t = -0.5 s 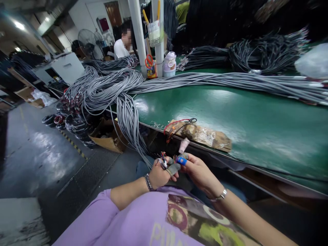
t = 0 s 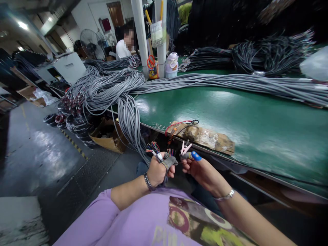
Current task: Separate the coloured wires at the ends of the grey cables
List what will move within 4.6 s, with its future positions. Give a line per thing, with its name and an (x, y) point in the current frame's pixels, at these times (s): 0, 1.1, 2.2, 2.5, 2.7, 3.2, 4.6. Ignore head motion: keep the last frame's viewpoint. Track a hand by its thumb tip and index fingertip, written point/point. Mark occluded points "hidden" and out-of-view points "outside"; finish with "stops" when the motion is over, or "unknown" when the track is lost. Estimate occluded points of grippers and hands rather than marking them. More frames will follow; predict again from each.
left hand: (175, 156)/(173, 163) (177, 160)/(174, 167) (182, 163)/(174, 169) (174, 157)/(170, 164) (173, 155)/(169, 161) (181, 157)/(176, 163) (175, 152)/(171, 156)
right hand: (192, 153)/(185, 158) (193, 151)/(185, 157) (178, 159)/(181, 164) (178, 160)/(182, 166) (188, 155)/(185, 163) (191, 142)/(183, 150) (187, 143)/(182, 149)

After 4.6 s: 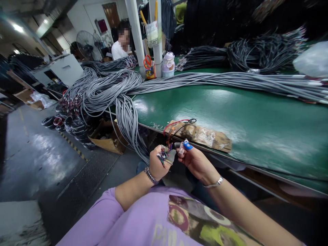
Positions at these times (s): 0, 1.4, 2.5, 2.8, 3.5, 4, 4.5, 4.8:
bunch of grey cables with coloured wire ends: (165, 156) (165, 161) (158, 165) (162, 159) (154, 160) (160, 160) (165, 163) (167, 170)
left hand: (174, 152)/(169, 155) (175, 159)/(169, 161) (177, 164)/(177, 162) (181, 160)/(182, 158) (172, 162)/(171, 160) (174, 158)/(175, 158) (182, 177)/(183, 164) (186, 188)/(187, 178)
right hand: (185, 142)/(181, 148) (176, 158)/(179, 163) (189, 144)/(181, 148) (188, 139)/(180, 146) (195, 146)/(188, 152) (205, 156)/(199, 159) (193, 174)/(190, 169) (170, 173)/(170, 171)

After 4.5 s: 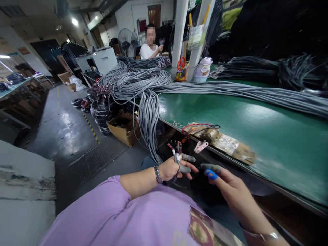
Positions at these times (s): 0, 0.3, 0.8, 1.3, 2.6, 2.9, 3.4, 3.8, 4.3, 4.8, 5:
bunch of grey cables with coloured wire ends: (177, 157) (178, 164) (165, 162) (171, 155) (170, 155) (175, 157) (171, 157) (174, 160) (172, 158) (170, 156) (170, 153)
left hand: (192, 172)/(195, 163) (194, 184)/(196, 177) (176, 156)/(181, 154) (189, 159)/(188, 162) (187, 160)/(181, 165) (189, 165)/(183, 167) (187, 163)/(182, 168) (192, 168)/(184, 173) (189, 162)/(183, 168) (186, 158)/(182, 164) (186, 155)/(180, 161)
right hand: (205, 172)/(203, 168) (181, 166)/(181, 165) (193, 158)/(192, 161) (185, 163)/(186, 168) (189, 157)/(189, 162) (186, 158)/(187, 162) (195, 157)/(193, 160) (185, 160)/(186, 165) (187, 157)/(187, 162) (189, 157)/(190, 164) (199, 155)/(195, 162)

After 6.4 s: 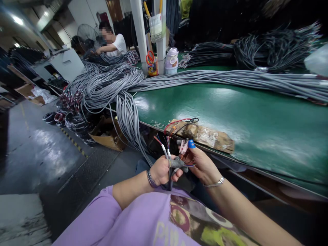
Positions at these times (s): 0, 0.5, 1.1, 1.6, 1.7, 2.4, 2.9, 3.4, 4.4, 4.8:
bunch of grey cables with coloured wire ends: (168, 156) (167, 158) (167, 158) (166, 159) (165, 159) (165, 157) stops
left hand: (184, 162)/(183, 167) (185, 165)/(181, 169) (186, 159)/(184, 165) (185, 161)/(182, 166) (184, 161)/(181, 168) (182, 158)/(179, 164) (179, 158)/(175, 164) (178, 156)/(175, 162) stops

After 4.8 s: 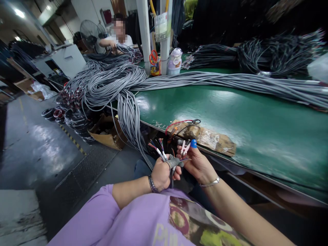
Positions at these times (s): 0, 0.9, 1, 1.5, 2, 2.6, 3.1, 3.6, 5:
bunch of grey cables with coloured wire ends: (163, 157) (163, 163) (162, 162) (160, 156) (167, 154) (162, 161) (163, 162) (165, 157) (165, 164)
left hand: (180, 157)/(177, 163) (181, 165)/(177, 171) (179, 163)/(176, 169) (178, 160)/(174, 166) (186, 157)/(182, 164) (180, 162)/(175, 169) (179, 164)/(174, 170) (182, 158)/(179, 165) (183, 166)/(177, 172)
right hand: (191, 140)/(181, 144) (179, 163)/(182, 168) (180, 162)/(184, 169) (195, 148)/(185, 155) (193, 140)/(182, 148) (192, 155)/(182, 159) (179, 163)/(182, 168) (192, 141)/(182, 149) (179, 163)/(182, 167)

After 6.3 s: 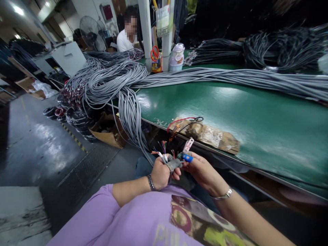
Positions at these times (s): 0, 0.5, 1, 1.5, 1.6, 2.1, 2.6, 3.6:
left hand: (180, 158)/(176, 166) (186, 155)/(182, 162) (187, 156)/(184, 163) (182, 159)/(178, 166) (181, 159)/(177, 166) (188, 168)/(182, 172) (180, 159)/(177, 167) (184, 155)/(182, 162)
right hand: (184, 156)/(185, 159) (191, 142)/(188, 149) (196, 137)/(184, 144) (198, 141)/(186, 148) (194, 146)/(184, 153) (180, 161)/(181, 165) (187, 155)/(186, 160) (198, 138)/(184, 145)

